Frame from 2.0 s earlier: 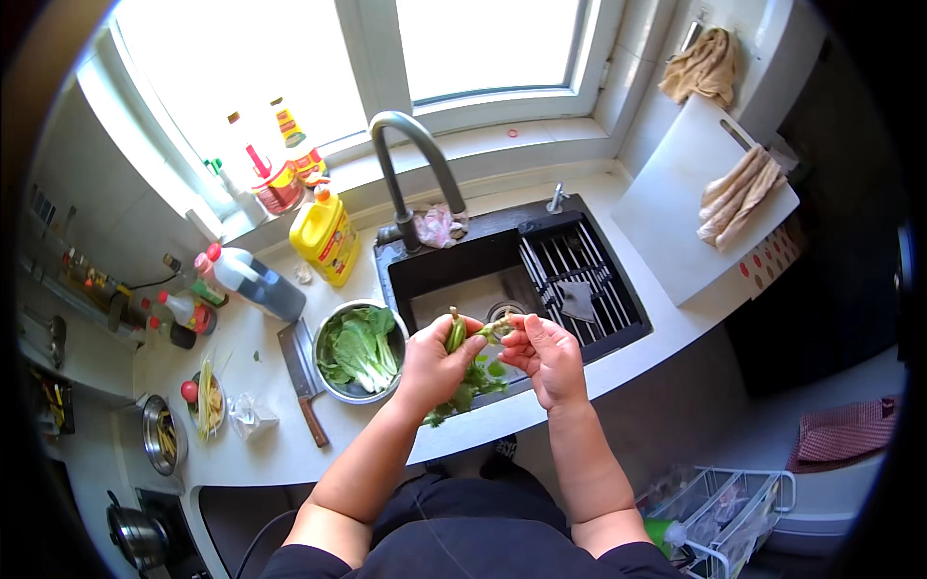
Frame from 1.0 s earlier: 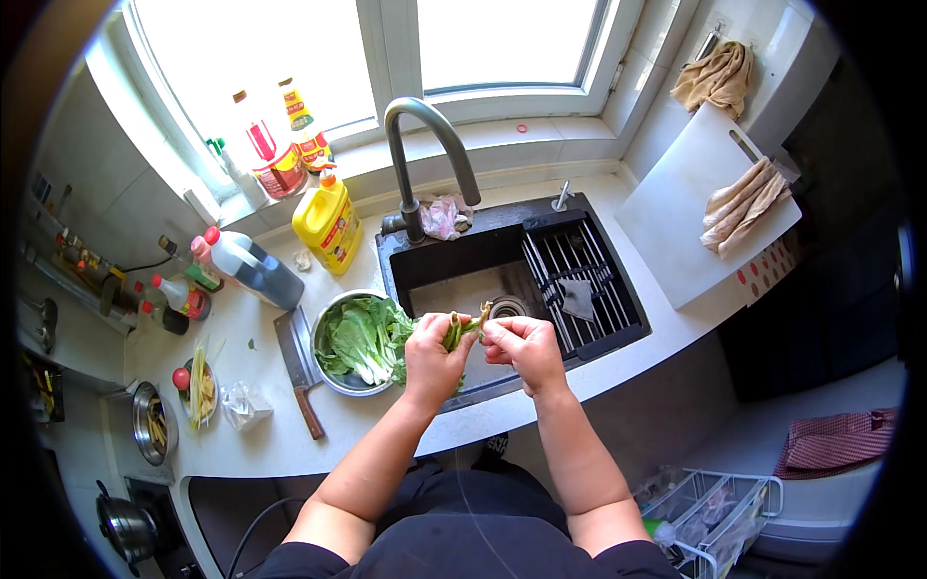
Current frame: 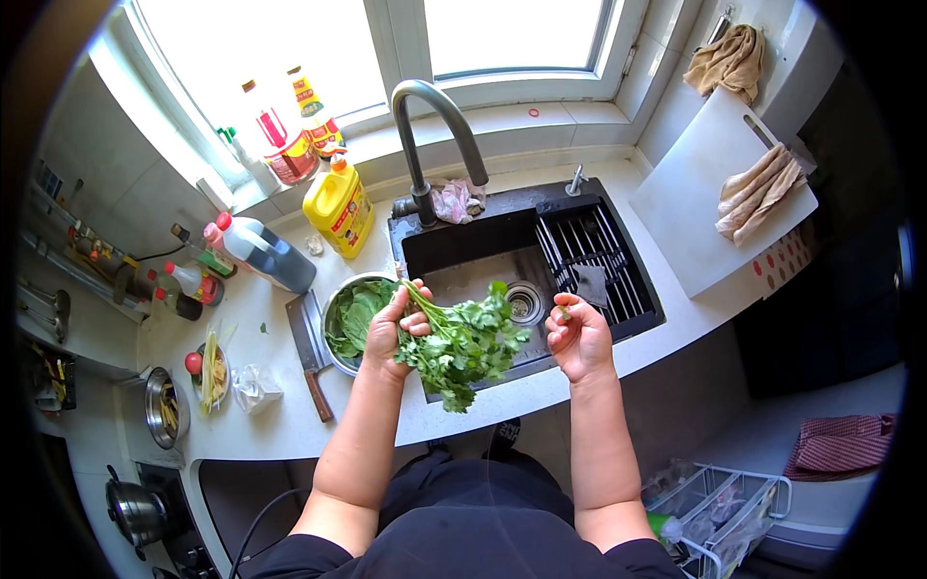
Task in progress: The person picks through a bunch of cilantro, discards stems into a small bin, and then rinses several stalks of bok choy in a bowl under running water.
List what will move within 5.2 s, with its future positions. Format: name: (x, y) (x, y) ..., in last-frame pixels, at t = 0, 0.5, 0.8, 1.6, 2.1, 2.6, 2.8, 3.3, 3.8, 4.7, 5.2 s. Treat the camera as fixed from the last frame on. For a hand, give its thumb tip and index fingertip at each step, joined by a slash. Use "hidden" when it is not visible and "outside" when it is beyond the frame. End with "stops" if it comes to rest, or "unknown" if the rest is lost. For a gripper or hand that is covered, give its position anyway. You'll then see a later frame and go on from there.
bunch of cilantro: (461, 340) (387, 316) (422, 313) (582, 512) outside outside outside outside outside (569, 575) (590, 570)
left hand: (398, 286)/(415, 282) (380, 303)/(390, 283) (407, 307)/(428, 289) (608, 485)/(612, 479) outside outside outside outside outside outside outside
right hand: (570, 306)/(563, 301) (543, 317)/(538, 310) (520, 321)/(513, 313) (625, 534)/(621, 529) outside outside outside outside outside outside outside

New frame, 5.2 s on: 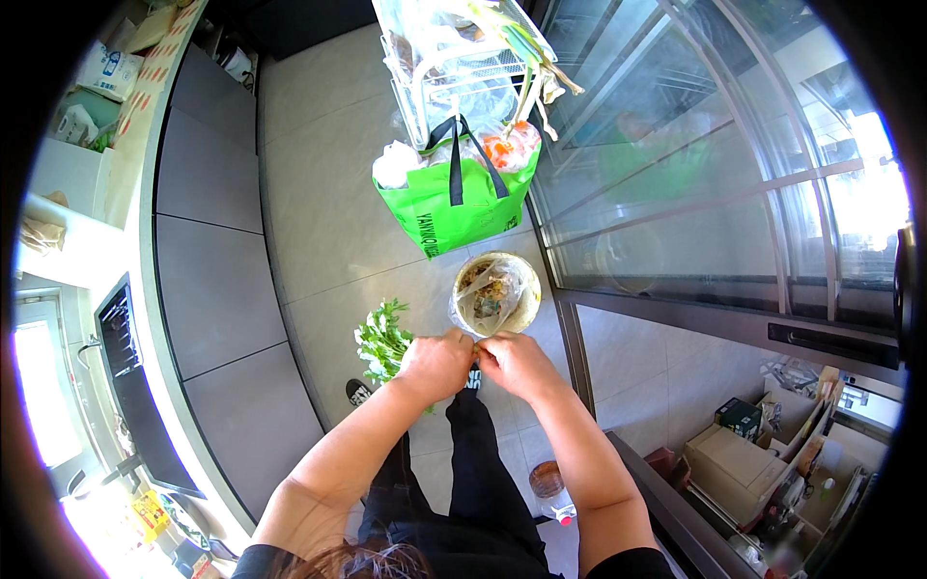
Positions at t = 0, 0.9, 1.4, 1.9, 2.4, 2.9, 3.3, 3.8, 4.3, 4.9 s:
bunch of cilantro: (391, 350) (431, 400) (441, 397) (391, 391) (147, 443) (137, 474) (131, 454) (131, 452) (142, 449) (138, 450)
left hand: (472, 357)/(460, 353) (482, 348)/(473, 349) (464, 340)/(457, 333) (363, 342)/(371, 329) (123, 434)/(124, 419) (126, 474)/(124, 469) (117, 462)/(126, 459) (133, 477)/(137, 476) (129, 477)/(132, 486) (125, 447)/(128, 445)
right hand: (483, 355)/(488, 355) (494, 338)/(486, 336) (516, 314)/(517, 310) (497, 311)/(518, 292) (180, 334)/(184, 327) (131, 469)/(122, 459) (121, 455)/(122, 448) (118, 455)/(122, 447) (126, 447)/(132, 444) (127, 445)/(128, 445)

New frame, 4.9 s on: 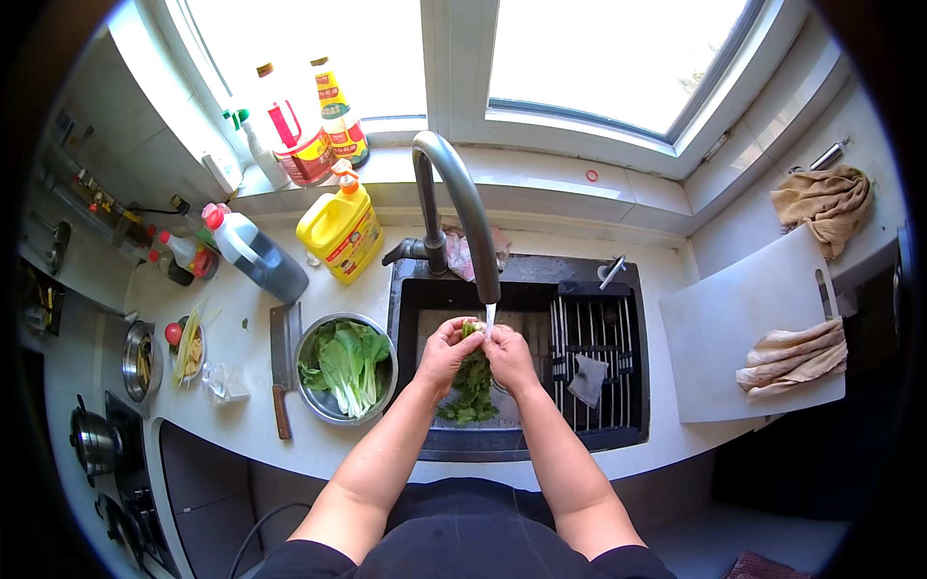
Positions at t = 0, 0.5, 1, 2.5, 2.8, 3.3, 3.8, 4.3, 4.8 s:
left hand: (479, 334)/(476, 321) (469, 336)/(468, 328) (472, 336)/(470, 326) (470, 336)/(464, 319) (469, 332)/(468, 323) (470, 334)/(467, 330) (460, 326)/(467, 331) (467, 334)/(471, 331) (471, 331)/(466, 328)
right hand: (479, 336)/(476, 327) (478, 338)/(478, 330) (474, 340)/(474, 331) (485, 322)/(485, 324) (480, 326)/(478, 323) (480, 325)/(479, 323) (487, 309)/(479, 323) (470, 323)/(469, 324) (474, 323)/(473, 325)

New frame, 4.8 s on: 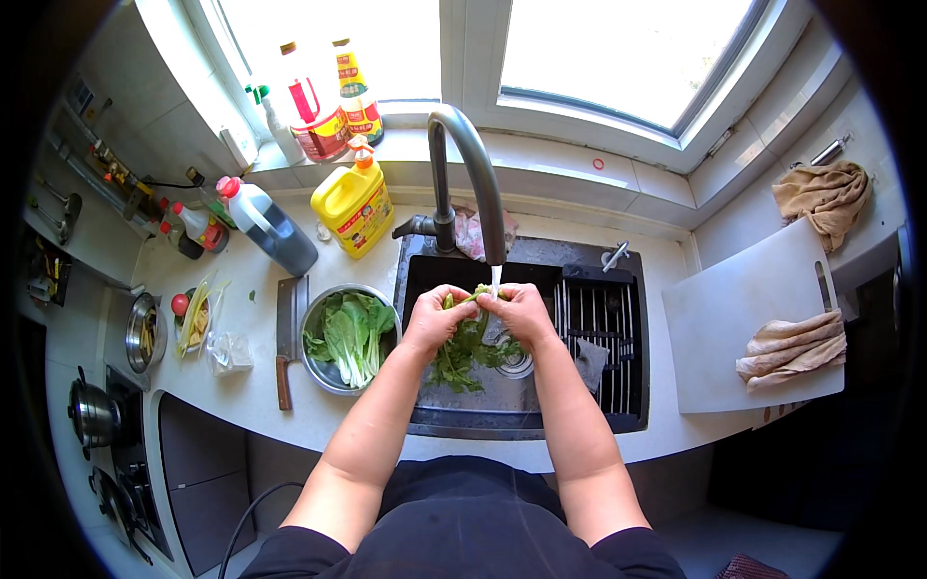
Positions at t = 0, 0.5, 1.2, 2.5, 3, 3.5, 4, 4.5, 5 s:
bunch of cilantro: (466, 347) (460, 348) (465, 341) (472, 360) (472, 356) (468, 342) (457, 344) (484, 324) (476, 339)
left hand: (476, 304)/(471, 301) (461, 298)/(463, 302) (473, 311)/(466, 306) (462, 303)/(478, 306) (466, 302)/(468, 302) (478, 309)/(472, 306) (469, 308)/(467, 305) (481, 329)/(474, 319) (429, 262)/(459, 272)
right hand: (479, 296)/(478, 298) (481, 291)/(478, 301) (472, 298)/(473, 301) (491, 302)/(482, 306) (489, 294)/(480, 308) (479, 295)/(481, 298) (480, 299)/(483, 299) (510, 274)/(494, 280) (459, 306)/(457, 298)

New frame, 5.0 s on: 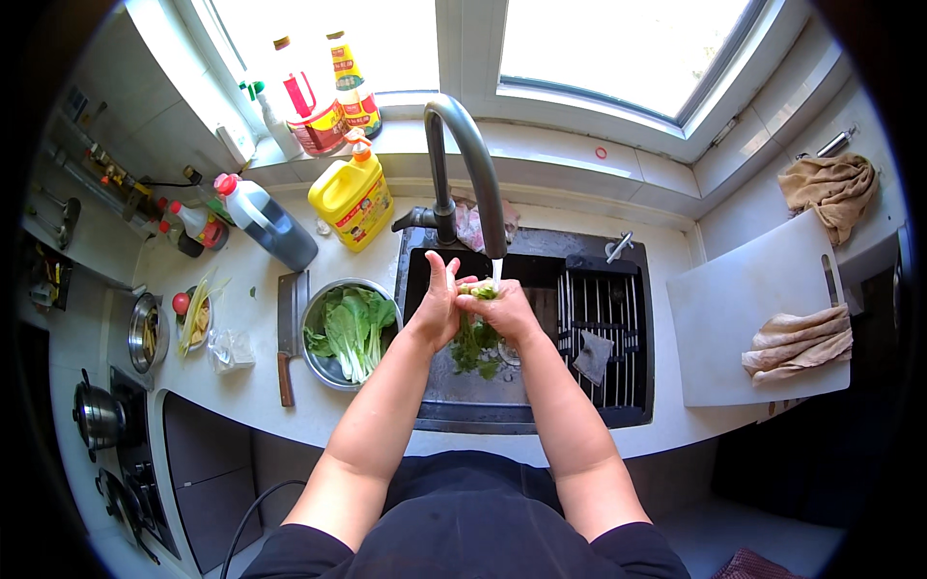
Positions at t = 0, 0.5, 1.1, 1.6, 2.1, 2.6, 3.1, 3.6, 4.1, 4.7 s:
left hand: (428, 255)/(460, 264) (475, 298)/(474, 279) (475, 302)/(477, 297) (471, 295)/(478, 293) (477, 292)/(487, 293) (469, 284)/(478, 278) (477, 305)/(476, 298) (477, 295)/(480, 296) (475, 289)/(479, 290) (488, 317)/(486, 305)
right hand: (460, 300)/(458, 291) (480, 287)/(482, 289) (484, 297)/(484, 302) (496, 284)/(490, 288) (492, 289)/(492, 291) (491, 296)/(492, 295) (490, 298)/(489, 303) (490, 292)/(489, 294) (488, 290)/(484, 296) (485, 302)/(486, 310)

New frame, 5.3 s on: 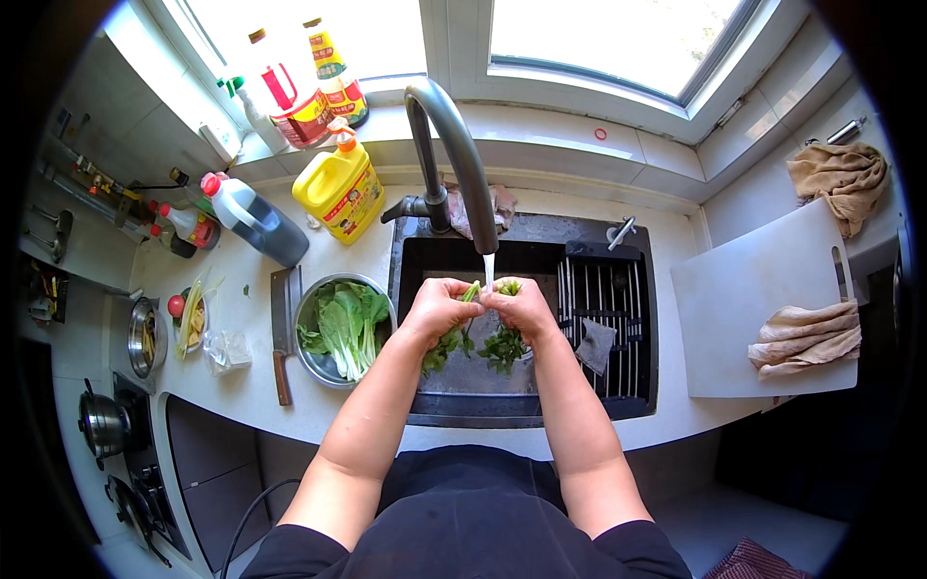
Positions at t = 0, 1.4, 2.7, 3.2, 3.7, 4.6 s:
bunch of cilantro: (478, 337) (479, 341) (481, 337) (487, 333) (489, 331) (498, 331)
left hand: (483, 311)/(481, 296) (488, 309)/(488, 294) (478, 296)/(475, 294) (466, 290)/(472, 297) (477, 294)/(475, 294) (473, 282)/(480, 282)

